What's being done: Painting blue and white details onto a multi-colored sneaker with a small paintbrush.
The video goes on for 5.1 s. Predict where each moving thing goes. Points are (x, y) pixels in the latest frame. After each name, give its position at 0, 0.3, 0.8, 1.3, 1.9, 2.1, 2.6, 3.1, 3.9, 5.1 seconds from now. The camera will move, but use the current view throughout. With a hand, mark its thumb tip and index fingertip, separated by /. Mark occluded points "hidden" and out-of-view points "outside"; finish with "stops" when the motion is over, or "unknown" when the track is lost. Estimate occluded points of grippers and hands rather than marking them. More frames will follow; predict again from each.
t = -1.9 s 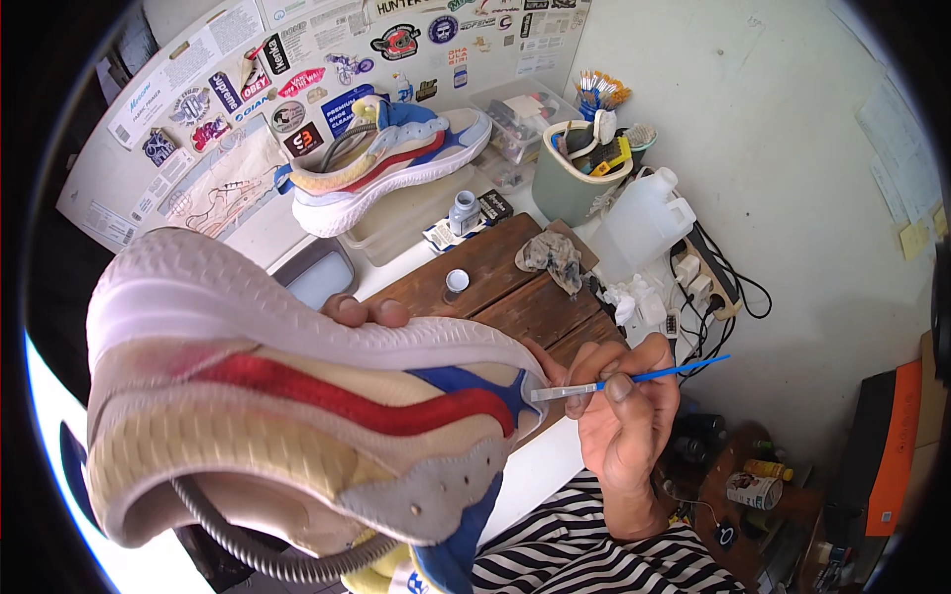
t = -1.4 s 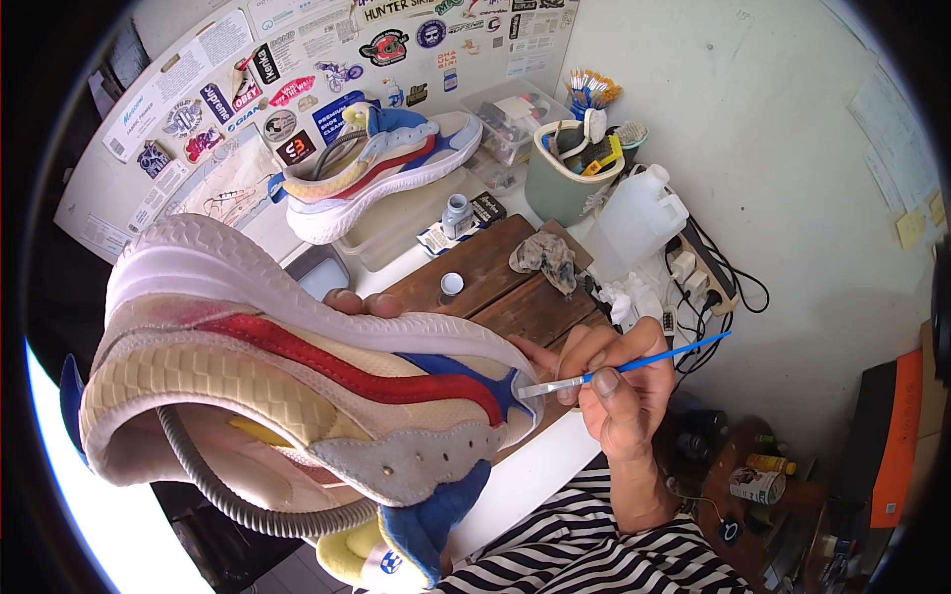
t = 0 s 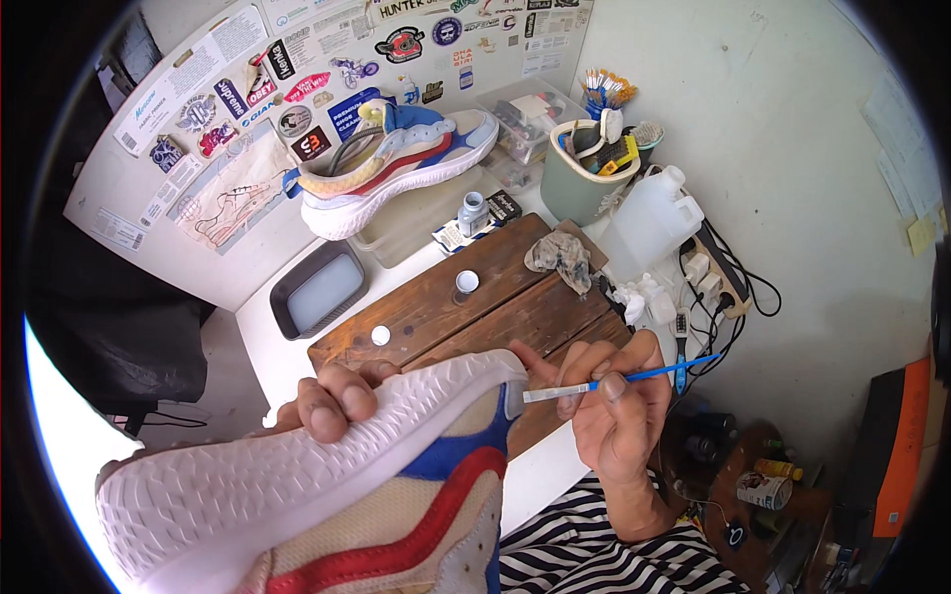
multi-colored Vans sneaker: hidden (346, 518) (354, 528) (356, 527) (359, 518) (361, 515) (357, 351) (354, 358) (356, 358) (404, 324)
small blue-handled paintbrush: (624, 379) (624, 395) (628, 408) (629, 402) (628, 395) (630, 392) (673, 396) (654, 425) (655, 414) (644, 397)
right hand: (610, 372)/(612, 376) (609, 390)/(616, 391) (608, 400)/(617, 401) (611, 394)/(621, 398) (608, 383)/(618, 390) (609, 380)/(621, 385) (643, 397)/(659, 380) (591, 425)/(619, 405) (592, 412)/(615, 393) (598, 406)/(611, 393)

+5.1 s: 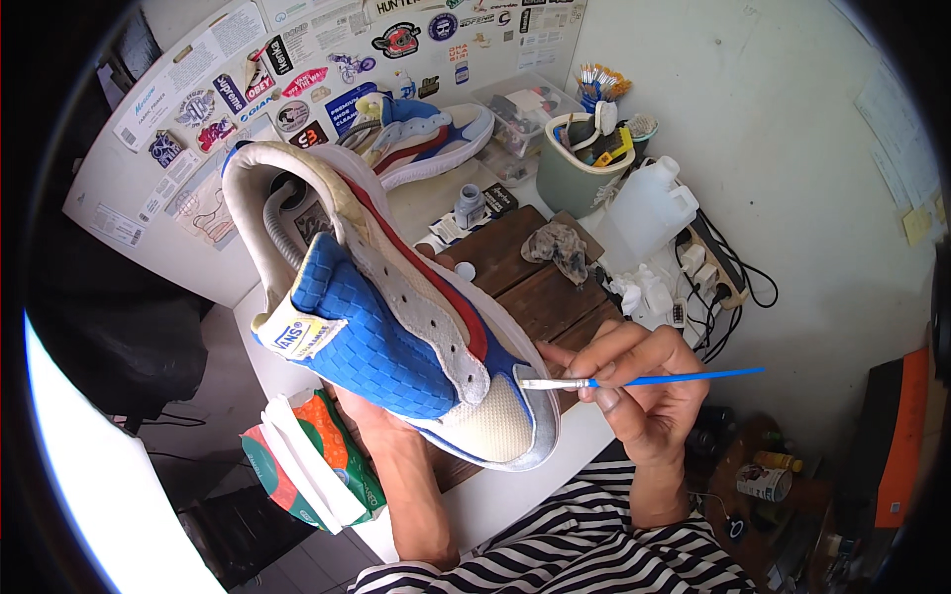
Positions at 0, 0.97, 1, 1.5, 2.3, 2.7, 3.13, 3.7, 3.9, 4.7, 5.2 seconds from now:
small blue-handled paintbrush: (642, 380) (636, 409) (636, 412) (638, 406) (647, 419) (647, 417) (653, 400) (658, 385) (649, 394) (648, 420) (657, 401)
left hand: (321, 315)/(378, 246) (323, 317)/(385, 248) (323, 315)/(385, 248) (333, 321)/(391, 248) (328, 319)/(381, 256) (325, 317)/(366, 272) (326, 326)/(358, 286) (330, 320)/(355, 275) (324, 325)/(349, 275) (315, 329)/(340, 281) (310, 326)/(339, 278)
right hand: (597, 390)/(609, 376) (583, 417)/(605, 398) (583, 419)/(604, 400) (585, 413)/(606, 396) (591, 428)/(612, 413) (595, 425)/(614, 413) (604, 407)/(624, 398) (617, 387)/(637, 375) (612, 382)/(625, 375) (590, 408)/(612, 400) (596, 387)/(612, 381)

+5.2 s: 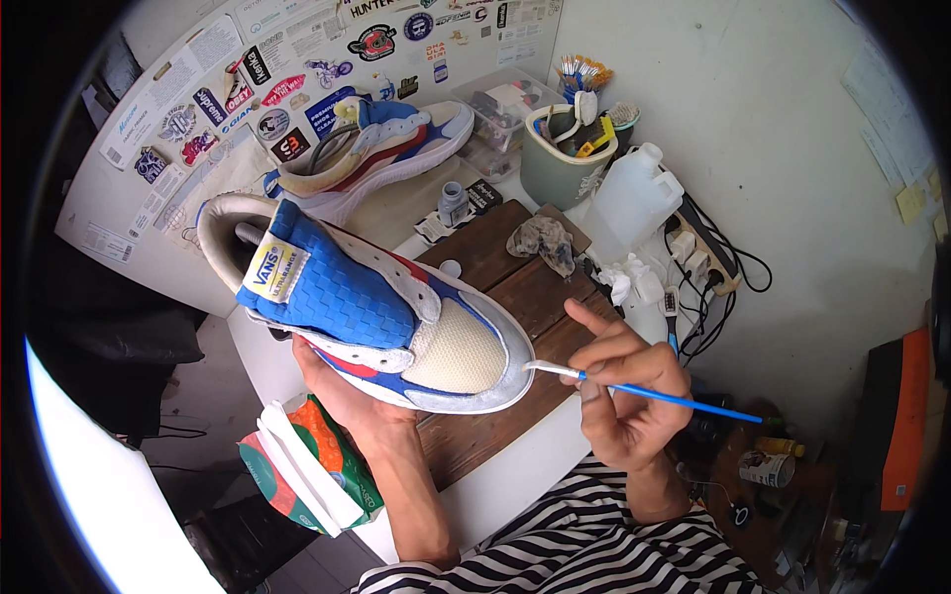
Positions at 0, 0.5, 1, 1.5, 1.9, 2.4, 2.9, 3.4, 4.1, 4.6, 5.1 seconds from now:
multi-colored Vans sneaker: (371, 306) (374, 304) (371, 307) (360, 301) (352, 303) (353, 307) (335, 321) (336, 324) (338, 325) (341, 311) (394, 289)
small blue-handled paintbrush: (645, 392) (651, 384) (653, 380) (599, 410) (605, 387) (606, 390) (574, 438) (577, 433) (581, 442) (625, 416) (616, 305)
left hand: (298, 331)/(324, 282) (299, 332)/(327, 281) (297, 329)/(323, 277) (286, 355)/(312, 293) (287, 365)/(302, 307) (282, 368)/(304, 309) (285, 402)/(288, 344) (283, 400)/(295, 330) (290, 393)/(297, 334) (284, 396)/(288, 346) (298, 308)/(328, 272)
right hand: (581, 380)/(597, 373) (588, 377)/(606, 370) (592, 371)/(605, 366) (539, 400)/(552, 391) (538, 384)/(548, 372) (541, 382)/(552, 372) (514, 389)/(524, 387) (517, 389)/(528, 384) (522, 399)/(537, 395) (575, 391)/(594, 382) (595, 308)/(594, 295)

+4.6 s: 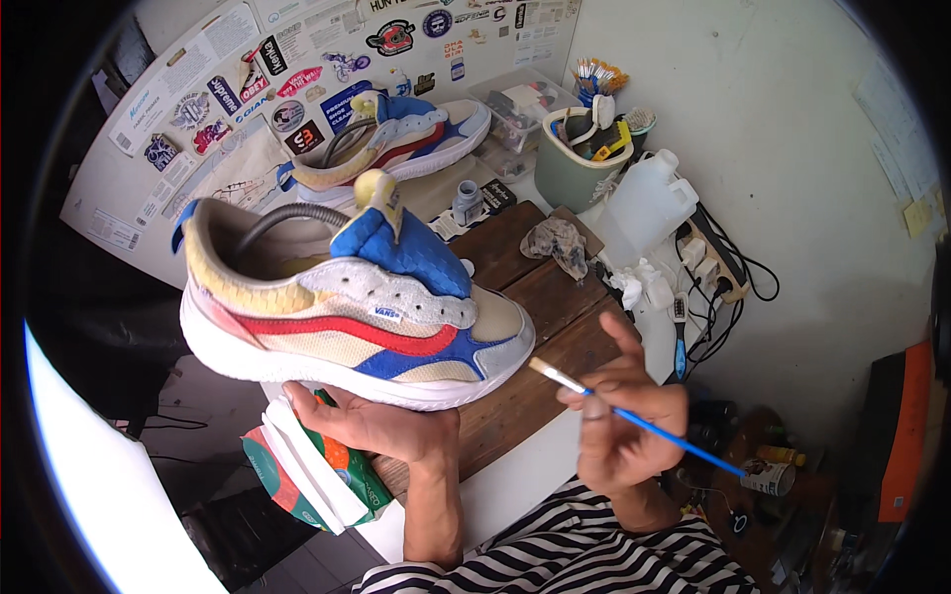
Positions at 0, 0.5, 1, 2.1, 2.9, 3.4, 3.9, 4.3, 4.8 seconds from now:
multi-colored Vans sneaker: (354, 307) (409, 286) (345, 316) (356, 311) (473, 288) (481, 300) (506, 320) stops
small blue-handled paintbrush: (639, 420) (629, 310) (557, 277) (502, 254) (667, 446) (675, 425) (702, 393) (697, 388) (695, 389)
left hand: (293, 391)/(297, 341) (310, 302)/(341, 267) (244, 342)/(276, 298) (247, 336)/(284, 298) (379, 325)/(386, 279) (403, 343)/(379, 281) (435, 330)/(410, 254) (432, 328)/(409, 260) (424, 329)/(416, 262)
right hand: (591, 395)/(610, 386) (608, 312)/(607, 299) (519, 285)/(524, 279) (482, 269)/(485, 262) (627, 422)/(671, 419) (627, 390)/(671, 383) (652, 372)/(685, 363) (645, 362)/(676, 355) (643, 363)/(676, 356)

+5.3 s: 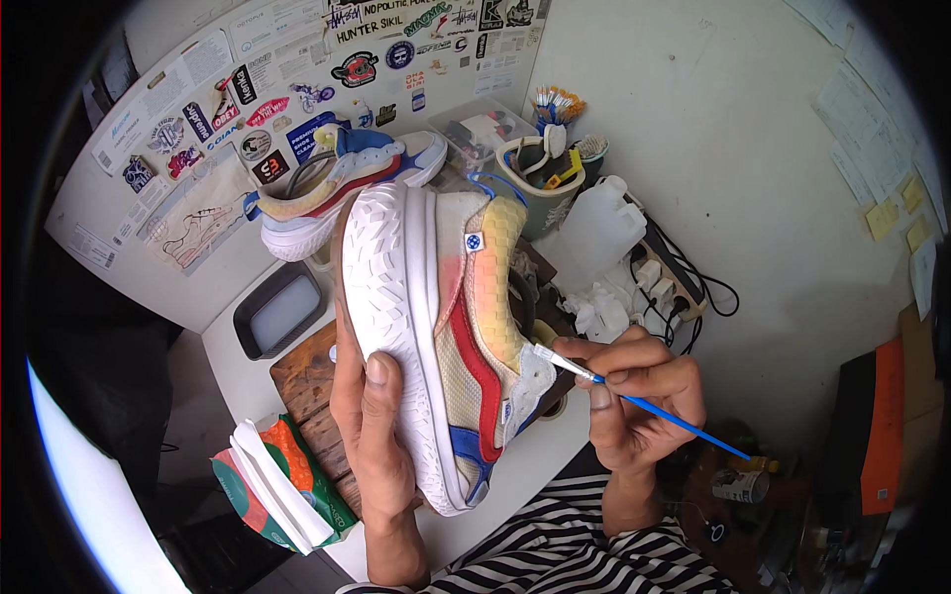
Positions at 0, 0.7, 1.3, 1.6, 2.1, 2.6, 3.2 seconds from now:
small blue-handled paintbrush: (642, 404) (636, 411) (632, 412) (610, 416) (599, 428) stops
left hand: (366, 355)/(363, 291) (377, 353)/(362, 286) (379, 350)/(354, 279) (386, 351)/(341, 276) stops
right hand: (584, 383)/(618, 375) (583, 389)/(615, 379) (583, 386)/(614, 378) (573, 389)/(584, 378) (558, 387)/(568, 379) (557, 387)/(563, 383) (550, 392)/(557, 383)

